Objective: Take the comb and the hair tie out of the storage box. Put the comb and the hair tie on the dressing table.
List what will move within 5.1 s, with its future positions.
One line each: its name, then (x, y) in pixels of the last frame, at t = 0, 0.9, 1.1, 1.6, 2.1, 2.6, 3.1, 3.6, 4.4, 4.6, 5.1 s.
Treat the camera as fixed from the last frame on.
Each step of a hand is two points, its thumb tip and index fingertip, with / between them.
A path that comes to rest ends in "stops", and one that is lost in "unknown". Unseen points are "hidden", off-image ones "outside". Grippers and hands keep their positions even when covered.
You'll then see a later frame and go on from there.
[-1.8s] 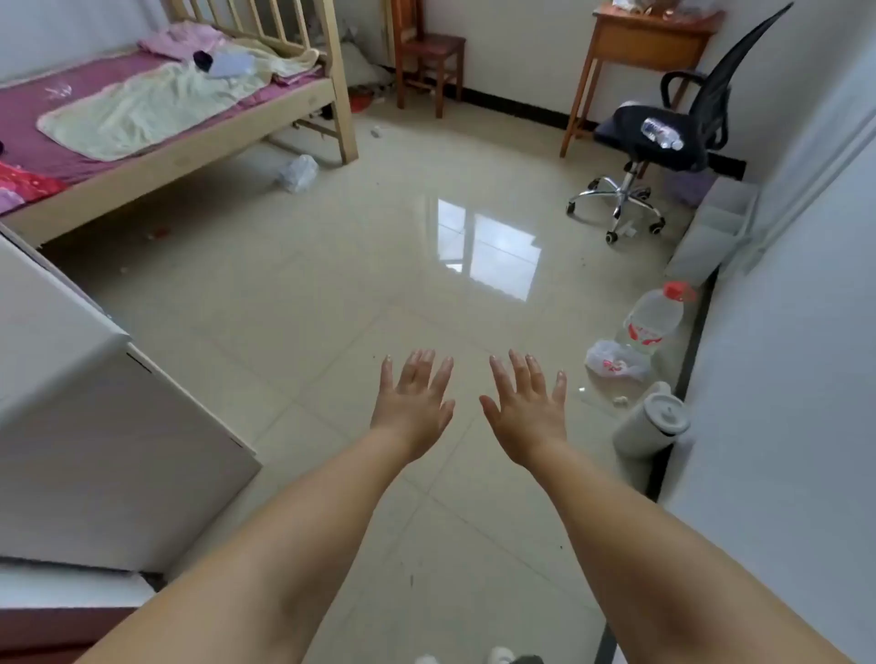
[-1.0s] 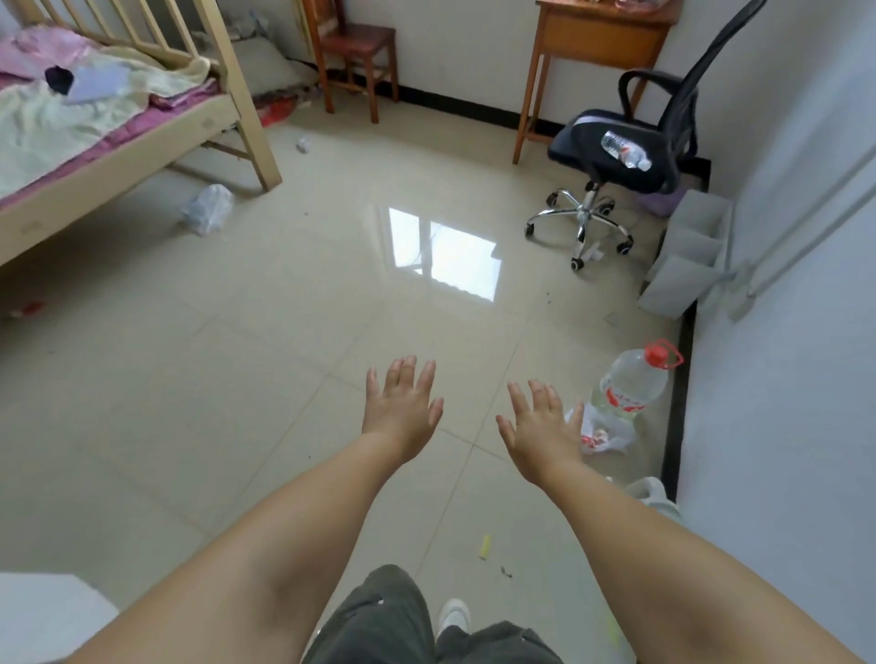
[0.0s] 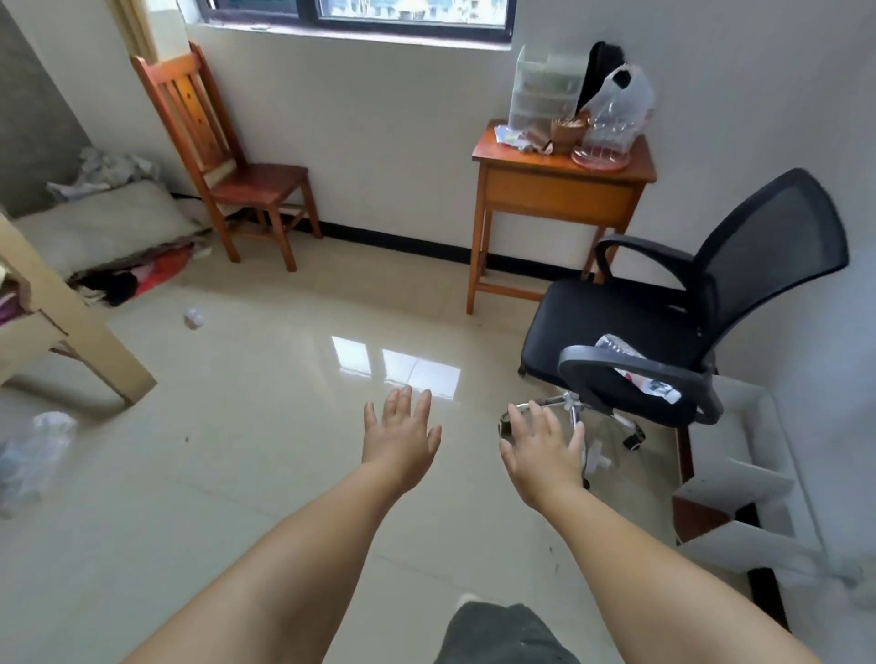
teal wide-tooth comb: hidden hidden hidden hidden (537, 27) (537, 27) (541, 56) (545, 52) (466, 54) (401, 86) (217, 199)
thin teal tail comb: hidden hidden hidden hidden (534, 22) (534, 22) (539, 60) (543, 59) (459, 61) (391, 93) (207, 213)
beige scrunchie hair tie: hidden hidden hidden hidden (525, 17) (525, 17) (534, 50) (534, 59) (443, 72) (372, 114) (207, 249)
left hand: (434, 420)/(423, 383) (486, 165)/(486, 154) (499, 132)/(498, 122) (519, 69)/(520, 62) (520, 65)/(523, 69) (529, 76)/(532, 72) (526, 98)/(527, 101) (530, 100)/(530, 102) (430, 101)/(432, 96) (361, 136)/(361, 130) (202, 263)/(205, 252)
right hand: (504, 436)/(514, 403) (528, 171)/(538, 162) (531, 141)/(540, 133) (547, 97)/(545, 100) (545, 104)/(545, 98) (545, 98)/(538, 97) (548, 104)/(552, 104) (550, 99)/(550, 101) (463, 95)/(467, 96) (397, 125)/(405, 118) (231, 233)/(234, 221)

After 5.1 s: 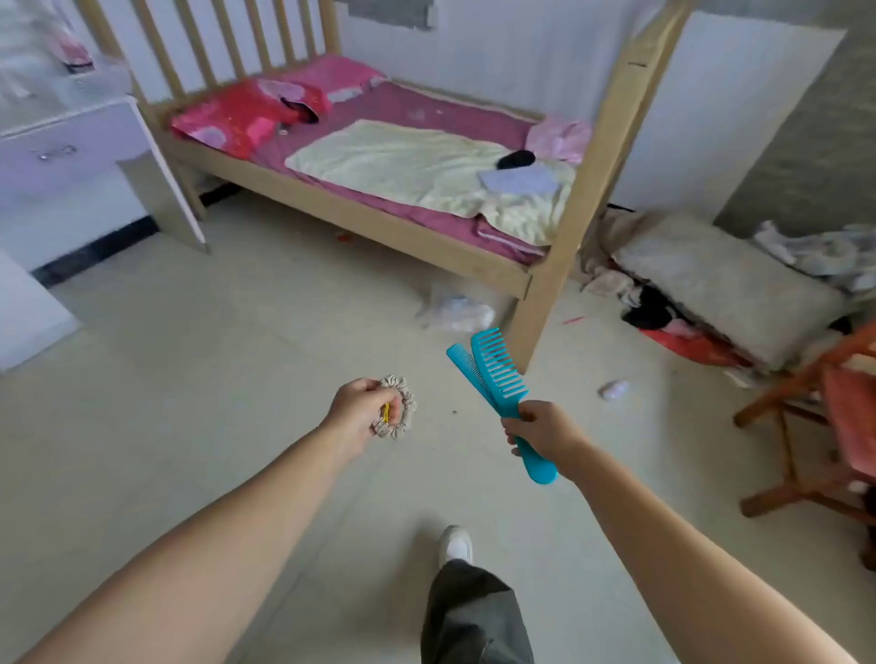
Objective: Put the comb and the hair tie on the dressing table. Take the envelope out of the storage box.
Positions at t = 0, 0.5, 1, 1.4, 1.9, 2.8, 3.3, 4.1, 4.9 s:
teal wide-tooth comb: (513, 401) (269, 238) (132, 152) (77, 102) (14, 87) (3, 84) (5, 89) hidden hidden
thin teal tail comb: (489, 392) (257, 246) (124, 162) (69, 112) (12, 98) (13, 113) (13, 113) hidden hidden
beige scrunchie hair tie: (393, 407) (189, 283) (63, 187) (25, 132) outside outside outside hidden hidden
left hand: (393, 403)/(392, 405) (189, 283)/(188, 281) (57, 182)/(59, 180) (20, 127)/(20, 124) outside outside outside (76, 134)/(99, 126) (88, 395)/(129, 399)
right hand: (507, 428)/(516, 430) (281, 264)/(286, 264) (146, 177)/(151, 176) (88, 122)/(91, 124) (27, 107)/(27, 108) (31, 115)/(31, 111) (28, 105)/(42, 106) (62, 159)/(90, 161) outside

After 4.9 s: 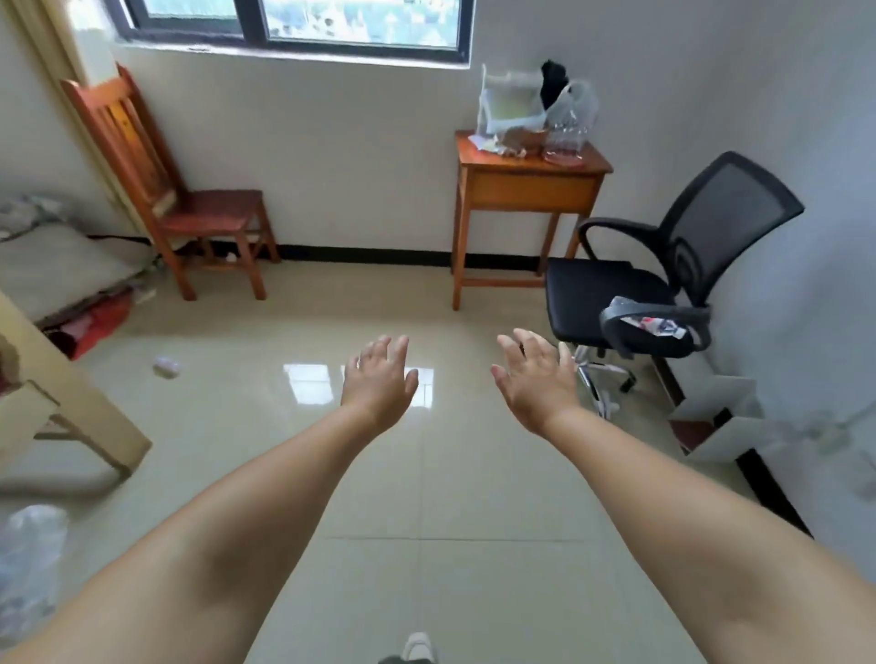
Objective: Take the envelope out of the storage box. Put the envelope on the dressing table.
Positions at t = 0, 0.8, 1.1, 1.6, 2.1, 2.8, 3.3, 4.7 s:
green cartoon envelope: (509, 103) (509, 103) (509, 103) (509, 103) (516, 100) (517, 96) (498, 82) (321, 299)
translucent plastic drawer: (512, 107) (512, 107) (512, 107) (518, 103) (516, 99) (514, 85) (531, 84) hidden
left hand: (412, 366)/(400, 334) (491, 170)/(484, 159) (490, 136)/(487, 128) (499, 127)/(491, 124) (502, 122)/(491, 122) (494, 96)/(485, 104) (478, 112)/(478, 115) (353, 285)/(346, 291)
right hand: (497, 362)/(504, 334) (540, 170)/(544, 166) (526, 135)/(532, 134) (529, 107)/(533, 105) (526, 100)/(525, 106) (524, 93)/(520, 100) (508, 74)/(501, 80) (308, 257)/(310, 259)

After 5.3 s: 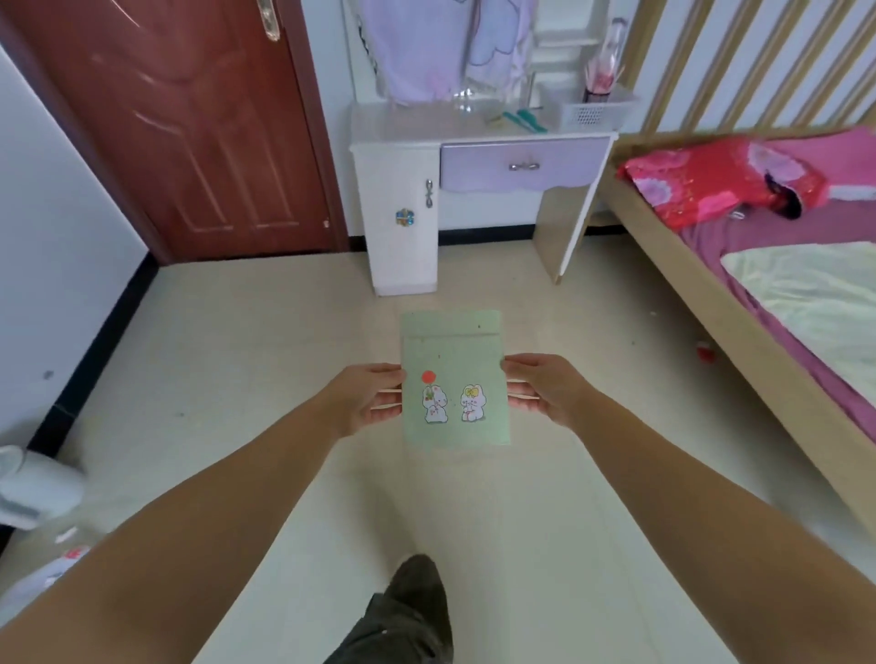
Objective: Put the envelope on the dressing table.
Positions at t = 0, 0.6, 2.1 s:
green cartoon envelope: (454, 378) (441, 184) (457, 138)
left hand: (406, 377)/(413, 372) (412, 173)/(413, 170) (444, 123)/(436, 124)
right hand: (500, 366)/(494, 363) (467, 165)/(463, 163) (468, 124)/(472, 126)

